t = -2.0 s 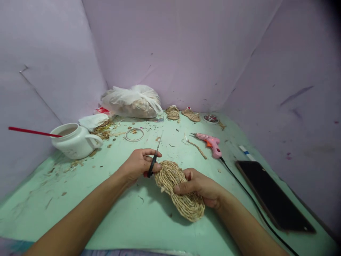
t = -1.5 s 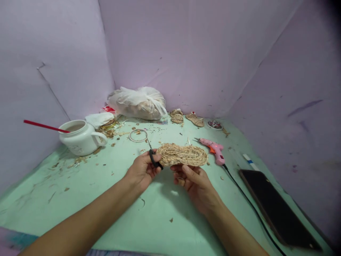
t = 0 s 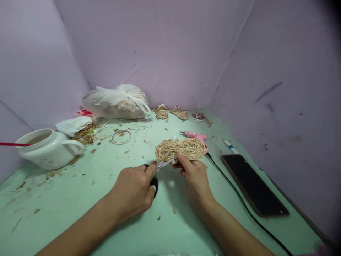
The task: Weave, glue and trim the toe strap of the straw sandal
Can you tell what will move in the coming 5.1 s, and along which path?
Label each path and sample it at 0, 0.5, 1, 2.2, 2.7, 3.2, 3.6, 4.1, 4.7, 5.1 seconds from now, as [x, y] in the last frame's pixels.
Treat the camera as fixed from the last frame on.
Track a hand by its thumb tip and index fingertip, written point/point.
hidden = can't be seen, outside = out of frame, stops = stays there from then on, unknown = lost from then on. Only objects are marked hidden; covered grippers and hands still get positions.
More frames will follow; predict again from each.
woven straw sandal: [180, 150] [181, 151] [182, 150] [183, 150] [164, 160] [160, 146] [153, 169] [156, 172] [164, 171] [164, 165]
black-handled scissors: [157, 171] [158, 169] [157, 168] [154, 165] [141, 156] [139, 155] [104, 136] [138, 158] [150, 167] [148, 164]
left hand: [148, 184]/[155, 165] [148, 185]/[153, 178] [148, 182]/[155, 167] [148, 174]/[154, 163] [151, 162]/[146, 152] [156, 164]/[145, 154] [121, 143]/[111, 133] [151, 167]/[143, 158] [143, 179]/[150, 159] [143, 177]/[149, 156]
right hand: [176, 152]/[174, 158] [177, 151]/[174, 158] [179, 152]/[174, 161] [181, 149]/[177, 160] [168, 154]/[164, 167] [159, 162]/[166, 157] [167, 172]/[167, 164] [168, 163]/[168, 153] [170, 160]/[168, 155] [170, 158]/[169, 153]

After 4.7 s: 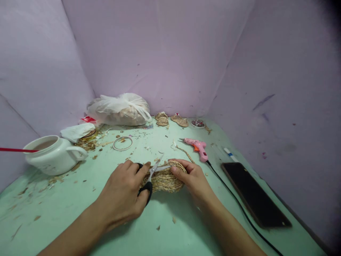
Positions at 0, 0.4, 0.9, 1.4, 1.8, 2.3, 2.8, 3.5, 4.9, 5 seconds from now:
woven straw sandal: [164, 178] [164, 173] [161, 176] [160, 180] [161, 180] [161, 181] [160, 181] [161, 181] [162, 185] [162, 185]
left hand: [144, 186]/[151, 166] [144, 184]/[149, 163] [146, 188]/[149, 177] [146, 191]/[151, 183] [146, 190]/[153, 185] [150, 192]/[154, 182] [148, 191]/[153, 185] [149, 188]/[153, 183] [145, 185]/[152, 167] [144, 184]/[152, 166]
right hand: [170, 168]/[168, 162] [170, 165]/[169, 160] [165, 169]/[166, 162] [163, 172]/[163, 167] [164, 172]/[164, 168] [164, 174]/[162, 171] [164, 173]/[162, 170] [164, 173]/[162, 170] [169, 168]/[167, 167] [170, 166]/[166, 168]

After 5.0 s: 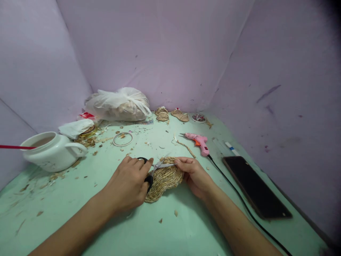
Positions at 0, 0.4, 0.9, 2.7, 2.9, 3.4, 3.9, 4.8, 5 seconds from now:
woven straw sandal: [164, 179] [162, 179] [162, 180] [157, 181] [156, 175] [156, 166] [158, 165] [154, 160] [156, 159]
black-handled scissors: [152, 171] [153, 168] [153, 167] [130, 145] [141, 163] [139, 155] [139, 153] [137, 155] [140, 156]
left hand: [145, 179]/[153, 161] [144, 178]/[152, 160] [142, 181]/[152, 165] [134, 156]/[133, 150] [145, 173]/[146, 163] [143, 164]/[143, 154] [140, 164]/[145, 155] stops
right hand: [172, 161]/[168, 163] [172, 164]/[164, 161] [171, 164]/[167, 166] [170, 163]/[165, 163] [171, 161]/[165, 158] [177, 165]/[171, 144] [171, 173]/[177, 140] [178, 159]/[178, 146] [177, 165]/[179, 141]

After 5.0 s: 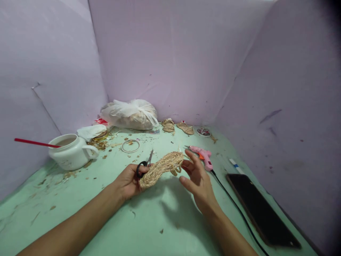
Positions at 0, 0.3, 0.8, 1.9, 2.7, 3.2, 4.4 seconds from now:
woven straw sandal: [161, 168] [163, 175] [180, 164] [158, 178] [185, 168] [186, 172] [187, 175]
black-handled scissors: [147, 164] [149, 169] [142, 161] [146, 159] [162, 176] [163, 177] [167, 175]
left hand: [148, 172]/[151, 165] [147, 178]/[154, 172] [152, 163]/[148, 160] [152, 169]/[152, 161] [159, 189]/[164, 169] [157, 189]/[161, 168] [158, 187]/[164, 178]
right hand: [181, 176]/[185, 153] [185, 177]/[180, 161] [194, 178]/[182, 161] [175, 174]/[170, 167] [182, 168]/[181, 161] [181, 170]/[181, 162] [182, 171]/[183, 165]

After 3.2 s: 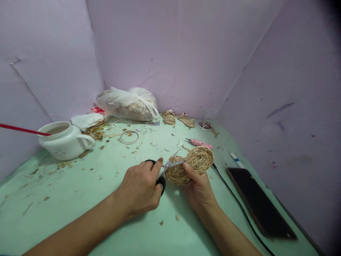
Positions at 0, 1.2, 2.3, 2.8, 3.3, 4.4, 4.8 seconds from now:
black-handled scissors: [163, 170] [168, 167] [163, 170] [164, 171] [164, 172] [157, 165] [164, 172]
left hand: [157, 182]/[162, 160] [159, 180]/[165, 171] [154, 183]/[163, 168] [155, 184]/[162, 169] [155, 184]/[164, 170] [151, 175]/[157, 167] [158, 186]/[163, 165]
right hand: [183, 163]/[183, 155] [184, 164]/[185, 158] [181, 167]/[183, 159] [179, 170]/[183, 161] [180, 169]/[182, 163] [189, 160]/[190, 157] [187, 161]/[191, 153]

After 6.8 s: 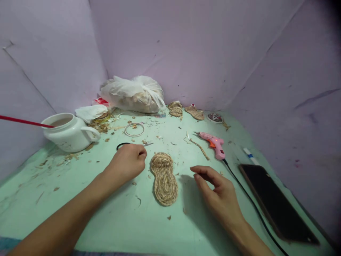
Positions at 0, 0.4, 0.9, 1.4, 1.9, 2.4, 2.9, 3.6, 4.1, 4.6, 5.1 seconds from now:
woven straw sandal: [164, 178] [166, 178] [166, 183] [166, 180] [167, 178] [169, 181] [179, 183] [179, 184] [178, 181] [178, 180] [180, 188]
left hand: [145, 155]/[146, 160] [147, 159]/[152, 160] [151, 190]/[159, 176] [155, 190]/[160, 178] [153, 188]/[160, 175] [162, 195]/[167, 162] [173, 190]/[175, 178] [172, 185]/[172, 183] stops
right hand: [197, 177]/[191, 173] [183, 197]/[171, 185] [175, 197]/[166, 171] [168, 190]/[164, 169] [173, 192]/[168, 167] [178, 193]/[171, 172] [180, 191]/[175, 177] [180, 191]/[175, 188] [178, 190]/[173, 193] stops

